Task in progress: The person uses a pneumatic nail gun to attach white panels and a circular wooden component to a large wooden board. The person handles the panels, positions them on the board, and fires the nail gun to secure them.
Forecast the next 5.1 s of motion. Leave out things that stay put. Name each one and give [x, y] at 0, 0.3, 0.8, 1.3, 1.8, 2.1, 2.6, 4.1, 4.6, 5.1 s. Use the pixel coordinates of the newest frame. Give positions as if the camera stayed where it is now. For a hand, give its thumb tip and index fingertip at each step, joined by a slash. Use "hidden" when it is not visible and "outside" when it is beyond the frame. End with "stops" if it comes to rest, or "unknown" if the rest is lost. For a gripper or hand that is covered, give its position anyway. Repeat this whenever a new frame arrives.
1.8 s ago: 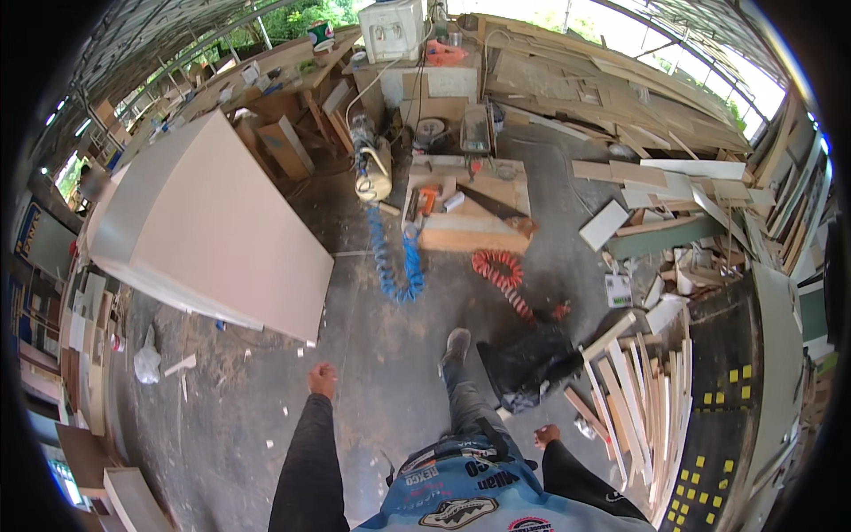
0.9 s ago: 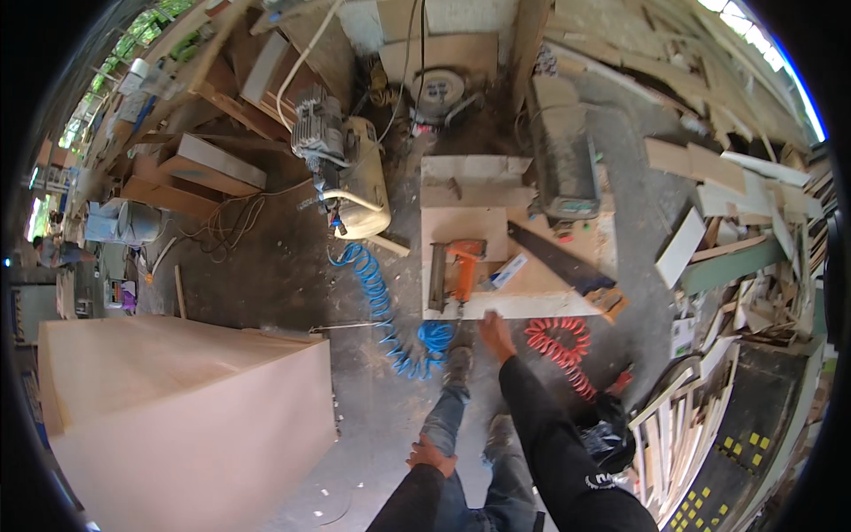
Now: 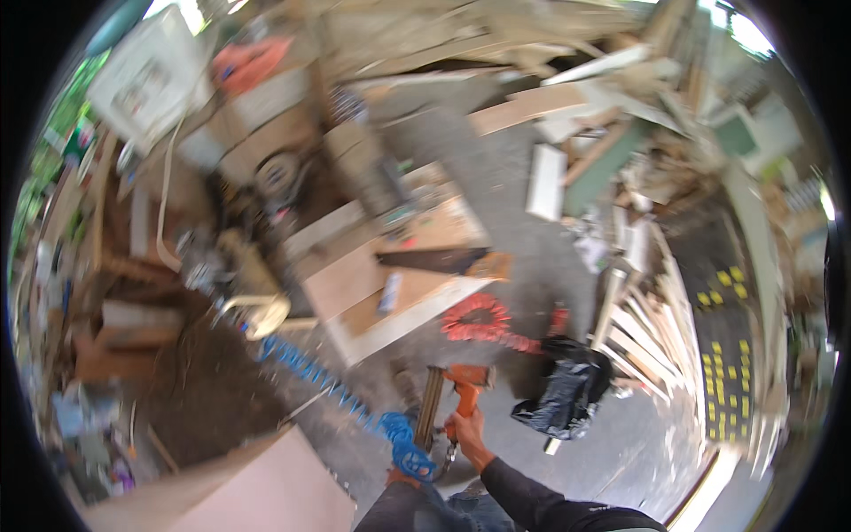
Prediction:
orange pneumatic nail gun: [457, 394] [643, 521] outside outside outside hidden hidden [787, 457] stops
blue coiled air hose: [370, 415] [451, 454] [575, 514] [635, 512] [668, 508] [693, 501] [724, 484] [740, 477] stops
left hand: [430, 474]/[408, 455] [419, 470]/[399, 454] [537, 468]/[527, 456] [653, 439]/[651, 441] [705, 478]/[702, 477] [727, 463]/[726, 460] [762, 454]/[769, 441] [766, 439]/[773, 433] [761, 468]/[773, 454] [767, 464]/[769, 454]
right hand: [453, 416]/[457, 410] [599, 503]/[602, 502] outside outside outside outside [747, 509]/[746, 509] [774, 455]/[772, 453] [769, 464]/[770, 456] [768, 466]/[768, 459]

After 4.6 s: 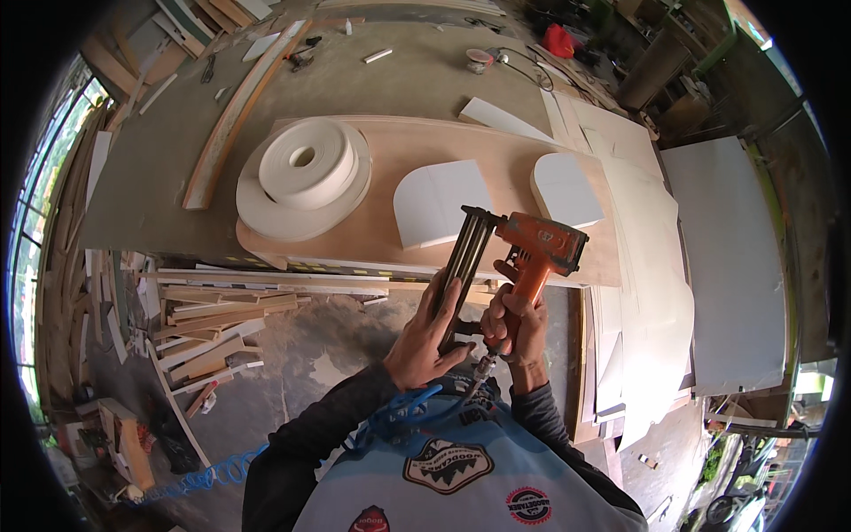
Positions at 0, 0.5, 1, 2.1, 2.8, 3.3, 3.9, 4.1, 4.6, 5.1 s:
orange pneumatic nail gun: [516, 263] [523, 274] [440, 288] outside outside outside [126, 509] [122, 501] [129, 490] hidden
blue coiled air hose: [399, 412] [394, 406] [250, 511] outside outside outside [124, 520] [125, 516] [134, 505] [132, 504]
grey strip of nails: hidden hidden hidden hidden hidden outside outside outside [112, 529] [102, 515]
left hand: [467, 347]/[457, 277] [441, 340]/[434, 293] [395, 283]/[398, 274] outside outside outside outside outside [113, 530]/[114, 530] [102, 513]/[101, 512]
right hand: [510, 296]/[499, 265] [515, 305]/[507, 273] [446, 330]/[428, 299] outside outside outside [127, 508]/[124, 506] [122, 500]/[120, 496] [130, 493]/[132, 490] [112, 483]/[113, 480]

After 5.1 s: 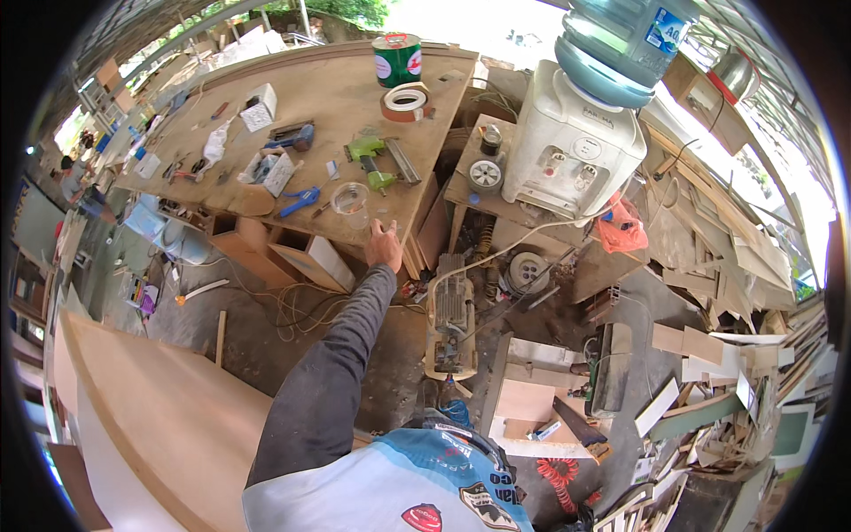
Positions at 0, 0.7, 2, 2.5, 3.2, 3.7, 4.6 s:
blue coiled air hose: [452, 410] [455, 410] outside outside outside outside outside
grey strip of nails: hidden hidden [493, 397] outside outside outside outside
left hand: [394, 237]/[392, 225] [323, 229]/[322, 223] [497, 387]/[497, 389] outside outside outside outside
right hand: [560, 485]/[562, 487] [563, 466]/[569, 467] outside outside outside outside outside

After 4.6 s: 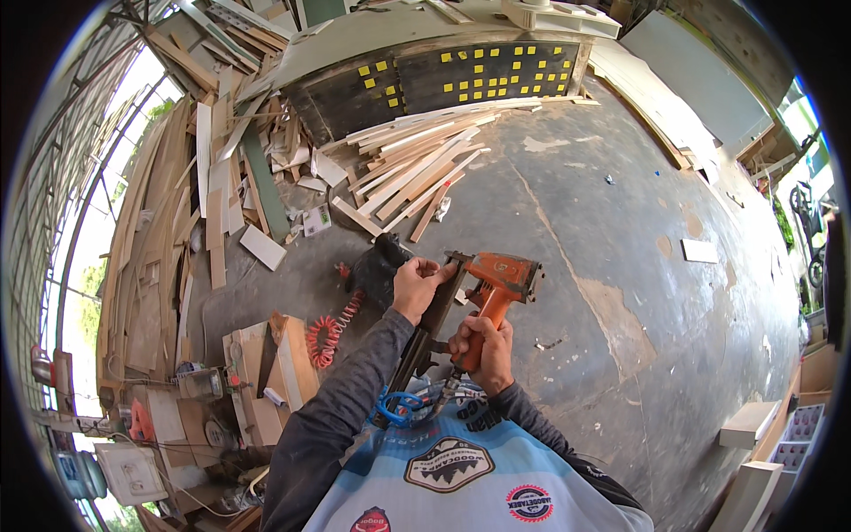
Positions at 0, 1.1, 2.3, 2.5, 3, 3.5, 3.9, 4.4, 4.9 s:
orange pneumatic nail gun: [481, 295] [512, 291] [499, 282] [477, 284] [474, 282] [468, 270] [458, 275] [472, 262] [467, 265]
blue coiled air hose: [404, 404] [395, 391] [398, 379] [399, 395] [375, 385] [369, 377] [359, 394] [363, 379] [341, 370]
left hand: [451, 266]/[437, 269] [399, 401]/[374, 377] [299, 368]/[327, 341] [283, 346]/[318, 313] [263, 309]/[325, 301] [266, 303]/[314, 289] [265, 279]/[321, 262] [268, 294]/[308, 268] [404, 383]/[375, 353]
right hand: [473, 319]/[472, 321] [525, 299]/[512, 277] [518, 286]/[501, 266] [500, 291]/[484, 269] [487, 294]/[474, 263] [481, 289]/[465, 253] [466, 295]/[452, 258] [482, 289]/[466, 252] [477, 280]/[462, 249]

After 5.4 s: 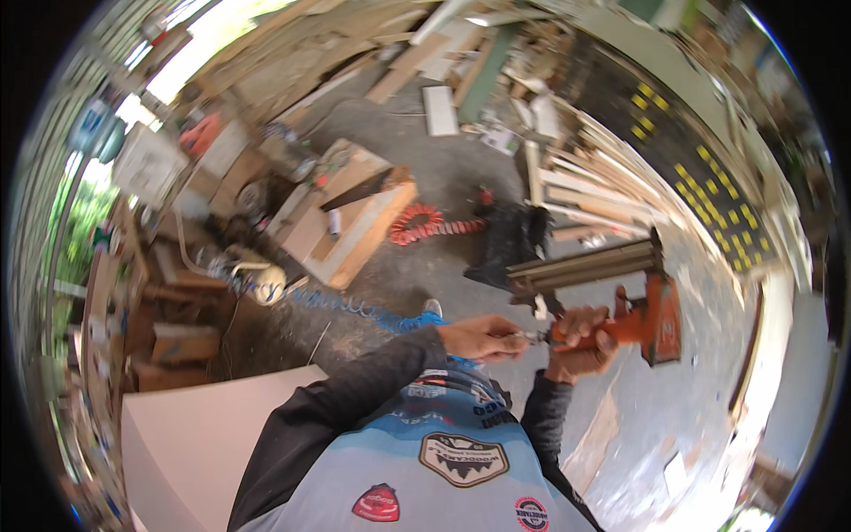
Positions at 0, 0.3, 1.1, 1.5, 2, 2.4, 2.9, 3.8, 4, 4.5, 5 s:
orange pneumatic nail gun: [625, 306] [563, 304] [483, 356] [450, 354] [453, 370] [455, 370] [447, 368] [627, 425] [668, 431] [717, 407] [737, 384]
blue coiled air hose: [392, 319] [379, 325] [396, 342] [391, 331] [397, 339] [395, 337] [391, 334] [513, 359] [588, 359] [659, 318] [710, 312]
small silver strip of nails: hidden hidden hidden hidden [343, 259] [344, 260] [361, 265] [407, 280] [451, 275] [576, 246] [702, 241]
left hand: [525, 345]/[515, 358] [427, 277]/[425, 274] [341, 272]/[340, 274] [352, 253]/[341, 249] [346, 262]/[341, 256] [347, 262]/[341, 258] [347, 268]/[344, 265] [413, 285]/[409, 284] [451, 277]/[449, 276] [583, 251]/[577, 247] [699, 244]/[698, 240]
right hand: [604, 332]/[620, 285] [567, 306]/[570, 295] [487, 357]/[487, 357] [455, 359]/[453, 360] [461, 373]/[459, 373] [465, 376]/[462, 374] [459, 378]/[454, 378] [620, 436]/[613, 430] [662, 440]/[657, 434] [719, 411]/[716, 407] [740, 387]/[738, 388]

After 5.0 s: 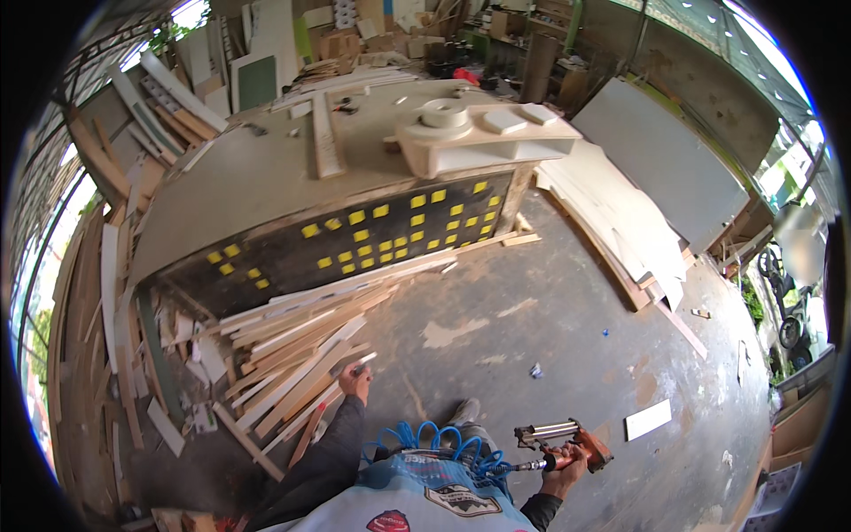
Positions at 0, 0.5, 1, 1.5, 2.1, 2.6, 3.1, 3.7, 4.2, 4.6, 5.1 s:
orange pneumatic nail gun: [569, 446] [604, 274] [582, 157] [544, 117] [522, 120] [521, 121] [521, 119] [524, 120] stops
blue coiled air hose: [436, 443] [496, 322] [520, 198] [534, 147] [548, 154] [545, 154] [545, 151] [545, 155] stops
small silver strip of nails: [367, 358] [349, 274] hidden hidden hidden hidden hidden hidden hidden hidden hidden
left hand: [367, 367]/[361, 363] [365, 272]/[360, 269] [358, 202]/[350, 199] [357, 189]/[348, 189] [505, 152]/[493, 136] [505, 152]/[494, 135] [505, 151]/[494, 135] [500, 155]/[491, 136] [501, 154]/[498, 141] stops
right hand: [577, 445]/[577, 445] [609, 278]/[604, 278] [584, 161]/[583, 162] [548, 120]/[546, 124] [531, 124]/[528, 128] [530, 125]/[526, 129] [530, 124]/[530, 129] stops

